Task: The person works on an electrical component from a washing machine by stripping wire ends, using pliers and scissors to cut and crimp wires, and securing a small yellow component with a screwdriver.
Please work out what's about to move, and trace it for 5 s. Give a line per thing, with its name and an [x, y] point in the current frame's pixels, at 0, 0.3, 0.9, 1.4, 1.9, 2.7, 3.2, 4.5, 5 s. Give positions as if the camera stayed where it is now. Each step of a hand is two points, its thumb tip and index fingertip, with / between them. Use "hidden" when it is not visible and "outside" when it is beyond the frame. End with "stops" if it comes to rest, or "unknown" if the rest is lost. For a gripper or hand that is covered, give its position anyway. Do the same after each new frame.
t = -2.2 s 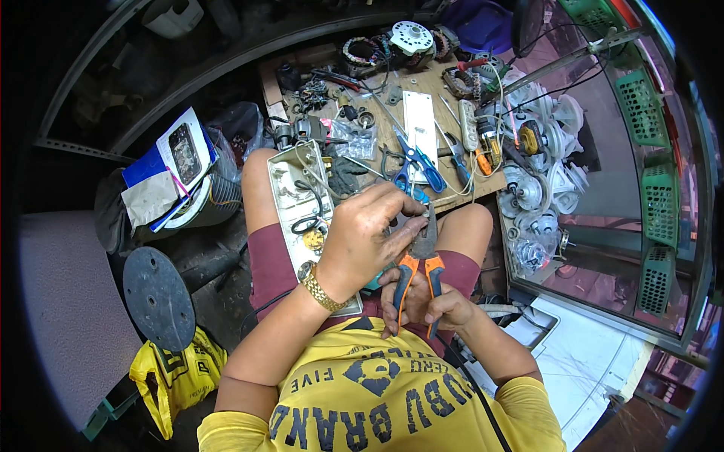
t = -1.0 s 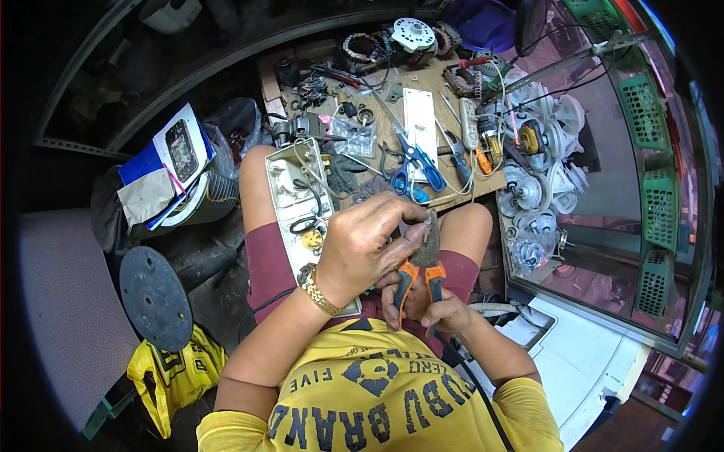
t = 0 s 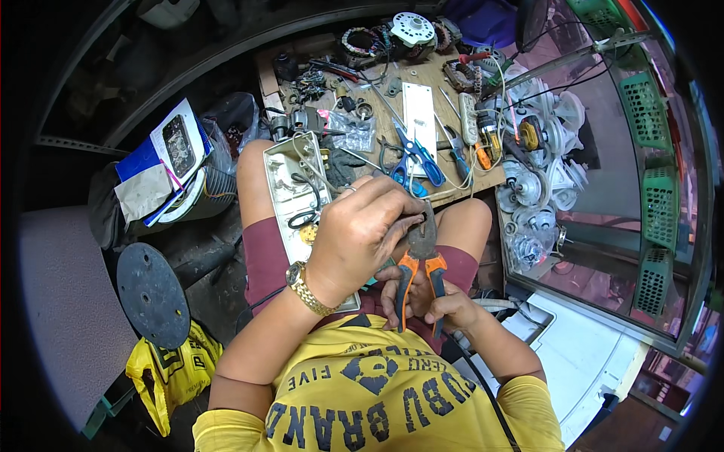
orange-handled pliers: [421, 263] [422, 266] [420, 266] [418, 273] [415, 283] [416, 274] [430, 205] [433, 118] [433, 118]
left hand: [411, 221]/[410, 208] [412, 223]/[415, 209] [410, 219]/[408, 209] [411, 230]/[402, 218] [406, 241]/[398, 230] [405, 234]/[400, 225] [303, 86]/[300, 80] [290, 130]/[295, 118] [292, 129]/[296, 117]
right hand: [435, 325]/[374, 277] [438, 329]/[373, 281] [438, 326]/[382, 287] [435, 329]/[393, 304] [429, 337]/[392, 314] [427, 334]/[373, 294] [421, 230]/[418, 206] [312, 102]/[305, 79] [335, 88]/[336, 75]

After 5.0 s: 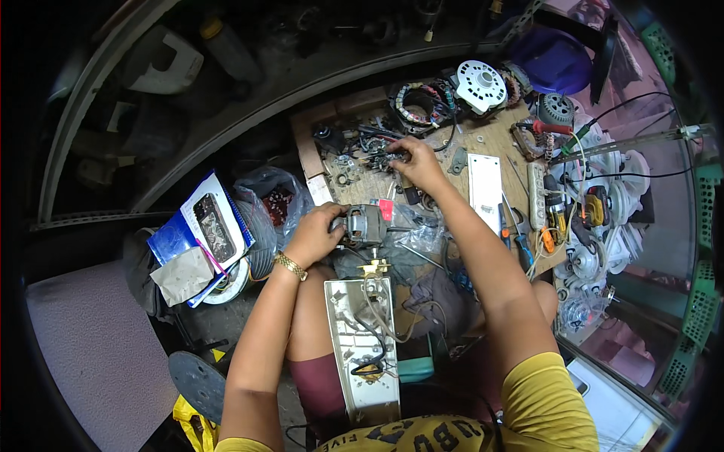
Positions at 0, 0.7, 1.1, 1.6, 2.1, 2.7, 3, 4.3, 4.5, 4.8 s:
black cylindrical part: [328, 138] [323, 140] [319, 129] [323, 136] [270, 127] [266, 136] [275, 132] [334, 138] [325, 138] [326, 137]
small metal crimp sleeve: hidden hidden hidden hidden [420, 139] [434, 186] [439, 189] [364, 137] [402, 163] [498, 229]
left hand: [343, 227]/[346, 209] [331, 150]/[309, 130] [329, 138]/[307, 119] [331, 147]/[304, 121] [291, 128]/[249, 115] [286, 137]/[244, 123] [295, 136]/[250, 118] [321, 120]/[319, 116] [315, 122]/[311, 120] [308, 123]/[307, 118]
right hand: [391, 166]/[390, 149] [386, 190]/[369, 169] [355, 154]/[349, 148] [351, 149]/[349, 149] [418, 141]/[420, 138] [431, 189]/[434, 185] [435, 190]/[437, 186] [368, 143]/[369, 131] [408, 172]/[406, 161] [497, 232]/[496, 223]

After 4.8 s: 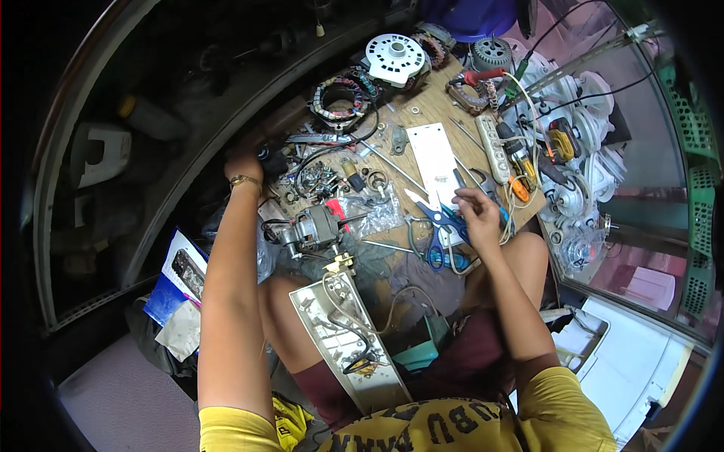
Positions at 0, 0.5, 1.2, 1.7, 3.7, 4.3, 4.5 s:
white rectangular housing with yellow switch: [348, 342] [348, 342] [348, 342] [348, 342] [361, 330] stops
looped black wire: [361, 342] [361, 342] [361, 342] [361, 342] [362, 323] stops
small metal crimp sleeve: [456, 197] [342, 259] [450, 379] [456, 330] [387, 337] [384, 342] [391, 338]
left hand: [247, 154]/[246, 149] [329, 259]/[315, 255] [451, 391]/[447, 383] [340, 354]/[330, 348] [380, 348]/[376, 347] stops
right hand: [455, 201]/[452, 192] [383, 270]/[369, 262] [454, 371]/[441, 365] [456, 335]/[454, 330] [395, 337]/[394, 330] [390, 344]/[391, 334] [397, 342]/[395, 328]

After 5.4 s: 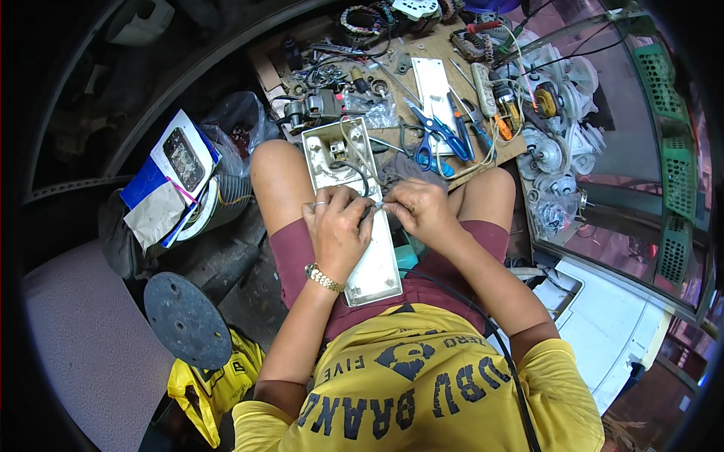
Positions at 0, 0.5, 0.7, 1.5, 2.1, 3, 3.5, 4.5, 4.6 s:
orange-handled pliers: [459, 121] [459, 121] [459, 115] [456, 197] [418, 224] [422, 218] [421, 222] [464, 126] [457, 113]
looped black wire: [360, 177] [358, 180] [352, 183] [354, 181] [357, 179] [362, 179] [358, 178] [360, 189] [354, 193]
left hand: [370, 214]/[368, 208] [366, 210]/[360, 205] [363, 209]/[357, 204] [365, 209]/[360, 207] [368, 207]/[361, 206] [370, 209]/[367, 206] [368, 209]/[364, 206] [359, 205]/[351, 200] [352, 206]/[344, 202]
right hand: [388, 208]/[388, 202] [422, 151]/[436, 138] [427, 144]/[446, 132] [453, 212]/[449, 193] [428, 246]/[421, 220] [427, 241]/[422, 214] [433, 243]/[423, 212] [458, 138]/[471, 118] [440, 139]/[447, 120]

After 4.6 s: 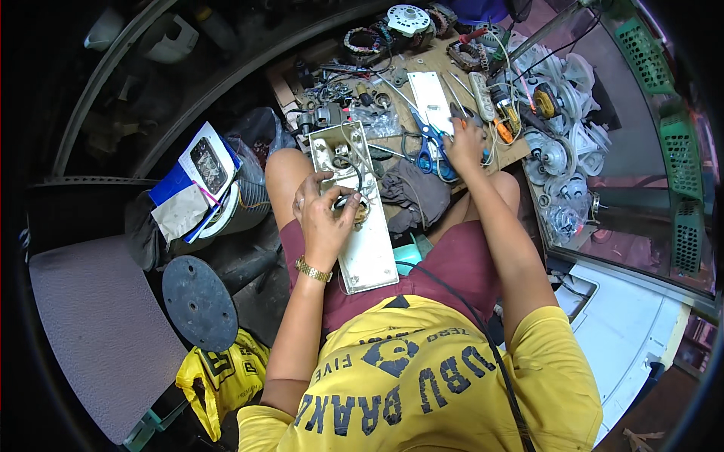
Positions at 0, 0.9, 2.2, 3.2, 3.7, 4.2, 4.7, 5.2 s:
red soldering iron: [471, 35] [471, 35] [471, 35] [471, 35] [471, 34] [523, 115] [443, 220] [423, 220]
looped black wire: [356, 185] [355, 184] [351, 188] [354, 184] [353, 180] [363, 173] [369, 169] [370, 167]
left hand: [354, 197]/[348, 194] [353, 190]/[351, 187] [349, 207]/[349, 196] [364, 207]/[360, 200] [351, 204]/[352, 195] [354, 204]/[361, 196] [364, 201]/[366, 192] [365, 201]/[365, 193]
right hand: [443, 142]/[449, 124] [377, 186]/[378, 174] [367, 209]/[368, 199] [489, 92]/[488, 88] [453, 37]/[465, 37] [528, 114]/[532, 110] [442, 231]/[460, 220] [421, 230]/[441, 226]

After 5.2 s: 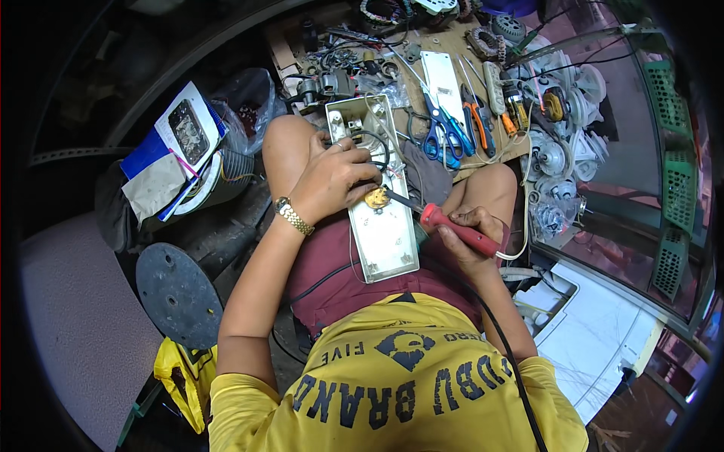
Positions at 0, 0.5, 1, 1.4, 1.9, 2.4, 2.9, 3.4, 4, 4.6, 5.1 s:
red soldering iron: [451, 226] [448, 221] [447, 218] [447, 217] [445, 215] [440, 217] [442, 217] [442, 222] [435, 228] [429, 239] [448, 238]
left hand: [371, 190]/[373, 181] [373, 189]/[374, 183] [373, 188]/[373, 182] [373, 189]/[372, 183] [374, 189]/[372, 182] [373, 190]/[373, 184] [373, 189]/[373, 181] [373, 188]/[374, 180] [373, 189]/[374, 181] [373, 188]/[374, 179] [335, 166]/[331, 162]
right hand: [436, 230]/[456, 227] [435, 224]/[456, 220] [435, 221]/[457, 219] [435, 220]/[458, 219] [436, 218]/[457, 219] [427, 220]/[450, 221] [429, 221]/[439, 218] [430, 225]/[442, 221] [421, 231]/[435, 227] [419, 248]/[428, 242] [434, 241]/[443, 235]

